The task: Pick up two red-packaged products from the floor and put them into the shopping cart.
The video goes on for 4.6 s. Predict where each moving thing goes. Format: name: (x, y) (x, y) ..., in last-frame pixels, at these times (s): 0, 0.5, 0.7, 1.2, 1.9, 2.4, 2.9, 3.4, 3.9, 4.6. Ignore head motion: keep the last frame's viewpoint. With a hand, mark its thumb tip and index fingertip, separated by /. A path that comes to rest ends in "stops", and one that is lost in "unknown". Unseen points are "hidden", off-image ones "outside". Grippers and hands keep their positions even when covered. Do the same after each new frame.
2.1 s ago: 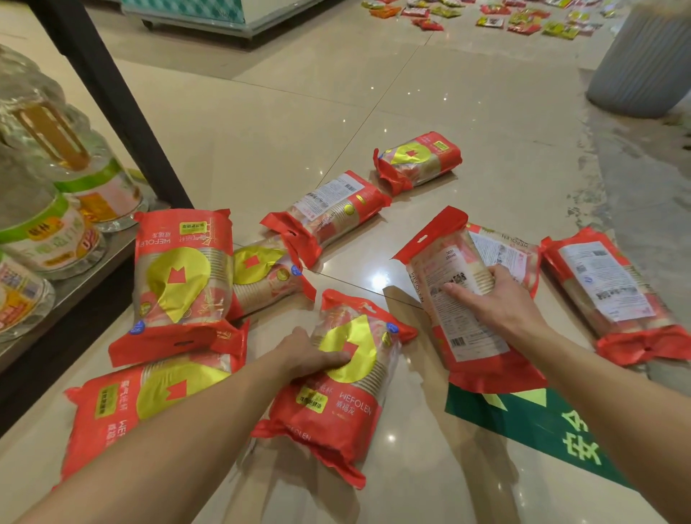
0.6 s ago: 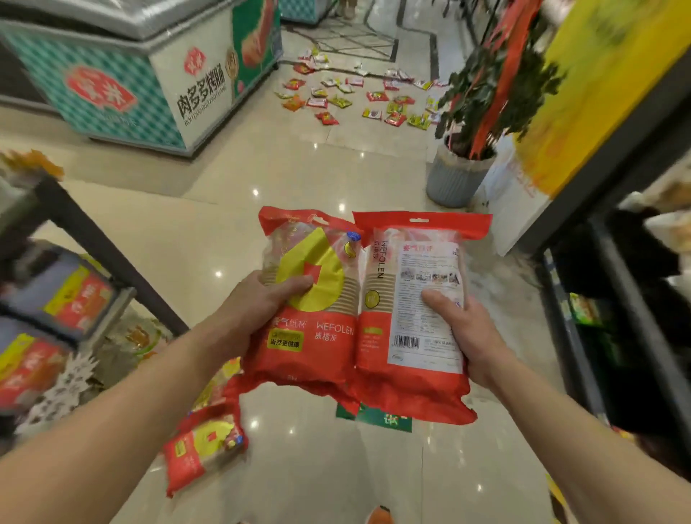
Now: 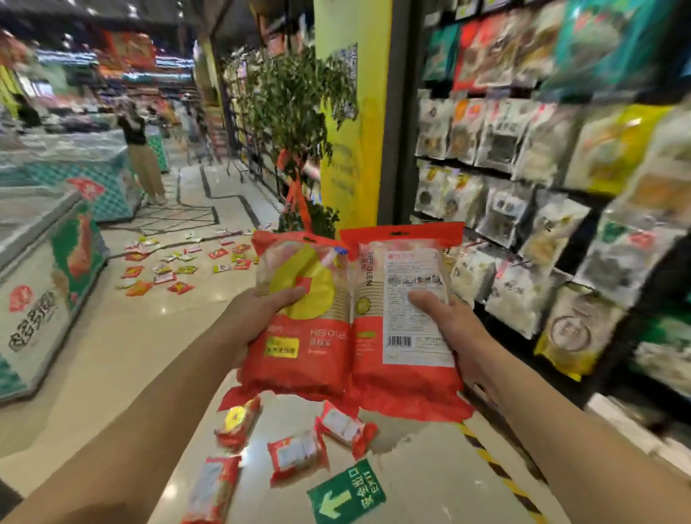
red pack of paper cups: (299, 321) (570, 368) outside hidden hidden hidden hidden hidden hidden hidden
red pack of paper cups: (406, 321) outside outside hidden hidden hidden hidden hidden hidden hidden
left hand: (306, 294)/(303, 293) (620, 332)/(574, 315) outside unknown
right hand: (408, 297)/(406, 294) outside outside unknown

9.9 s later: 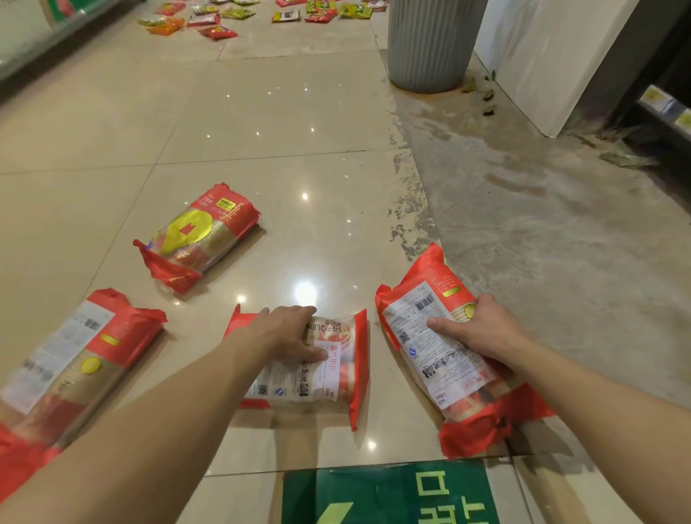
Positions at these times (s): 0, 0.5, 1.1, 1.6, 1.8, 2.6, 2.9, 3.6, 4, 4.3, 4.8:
red pack of paper cups: (300, 365) (295, 422) (327, 387) hidden hidden hidden hidden hidden hidden hidden hidden
red pack of paper cups: (445, 348) (455, 343) (459, 360) outside hidden hidden hidden hidden hidden hidden hidden
left hand: (327, 354)/(311, 318) (317, 380)/(287, 370) (328, 368)/(325, 359) (292, 382)/(259, 318) unknown
right hand: (425, 323)/(469, 311) (434, 319)/(476, 300) (445, 330)/(488, 329) outside unknown

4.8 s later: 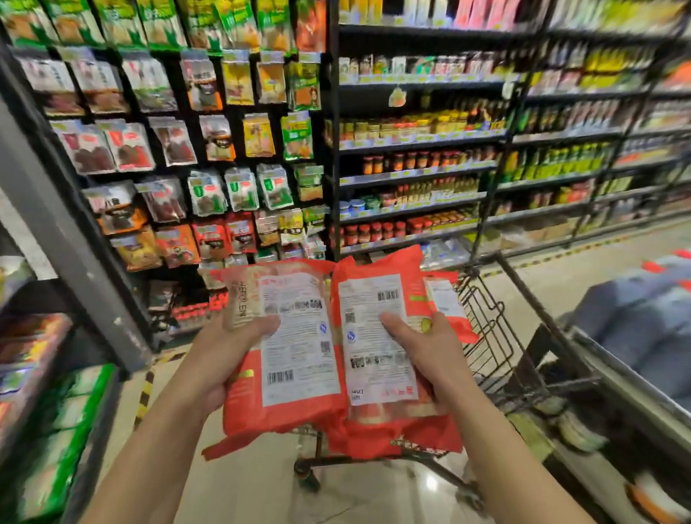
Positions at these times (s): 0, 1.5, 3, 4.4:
red pack of paper cups: (283, 348) (409, 280) (416, 284) hidden
red pack of paper cups: (387, 351) (454, 277) (466, 264) hidden
left hand: (278, 325)/(275, 307) (404, 285)/(394, 285) (332, 265)/(302, 265) unknown
right hand: (380, 314)/(405, 308) (444, 275)/(450, 283) (385, 254)/(394, 243) unknown

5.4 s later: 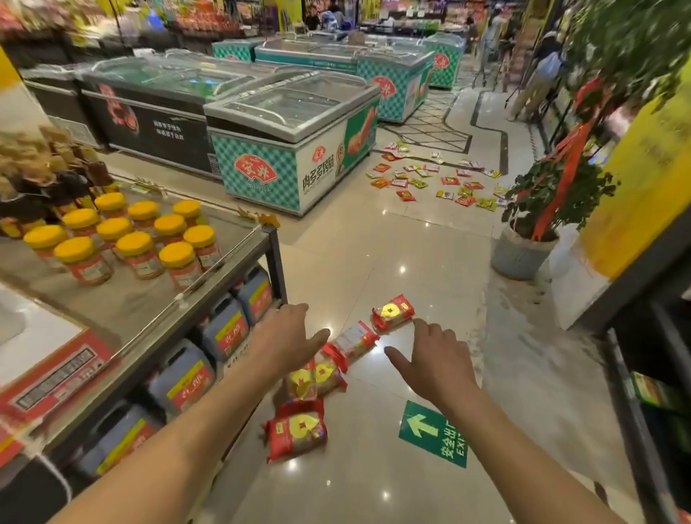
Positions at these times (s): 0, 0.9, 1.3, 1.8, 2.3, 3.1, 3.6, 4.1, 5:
red pack of paper cups: (299, 384) (299, 384) (299, 384) (301, 380) (294, 366) (307, 370) (336, 309) (366, 224) hidden
red pack of paper cups: (327, 374) (327, 374) (327, 374) (327, 374) (319, 381) (337, 373) (380, 320) (436, 262) hidden
left hand: (331, 326)/(305, 308) (326, 284)/(310, 275) (309, 343)/(297, 337) (305, 376)/(293, 380) (301, 360)/(285, 358) (313, 365)/(303, 361) (343, 302)/(333, 298) (379, 214)/(373, 212) unknown
right hand: (387, 343)/(415, 323) (353, 286)/(371, 276) (335, 339)/(349, 337) (333, 370)/(345, 372) (321, 371)/(335, 387) (334, 369)/(348, 367) (380, 317)/(393, 312) (439, 248)/(468, 245) unknown

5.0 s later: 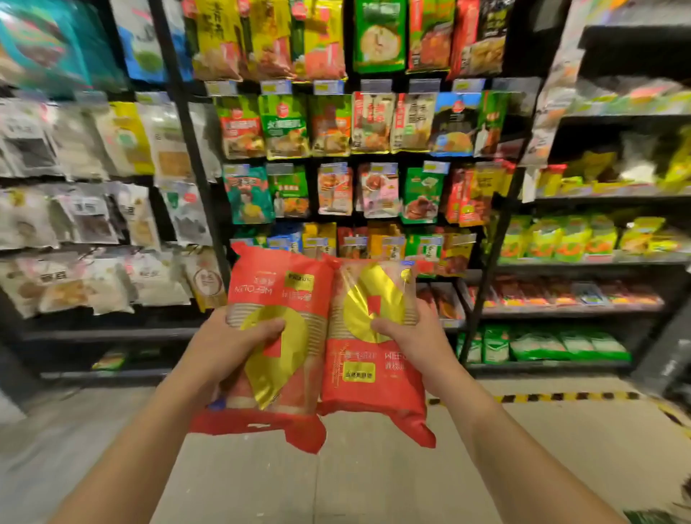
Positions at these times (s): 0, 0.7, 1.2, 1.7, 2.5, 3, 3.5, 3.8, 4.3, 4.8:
red pack of paper cups: (272, 344) (603, 345) outside outside outside outside outside outside outside hidden
red pack of paper cups: (374, 340) outside outside hidden hidden hidden hidden hidden hidden hidden
left hand: (288, 323)/(270, 318) (639, 336)/(614, 332) outside unknown
right hand: (369, 323)/(387, 306) outside outside unknown

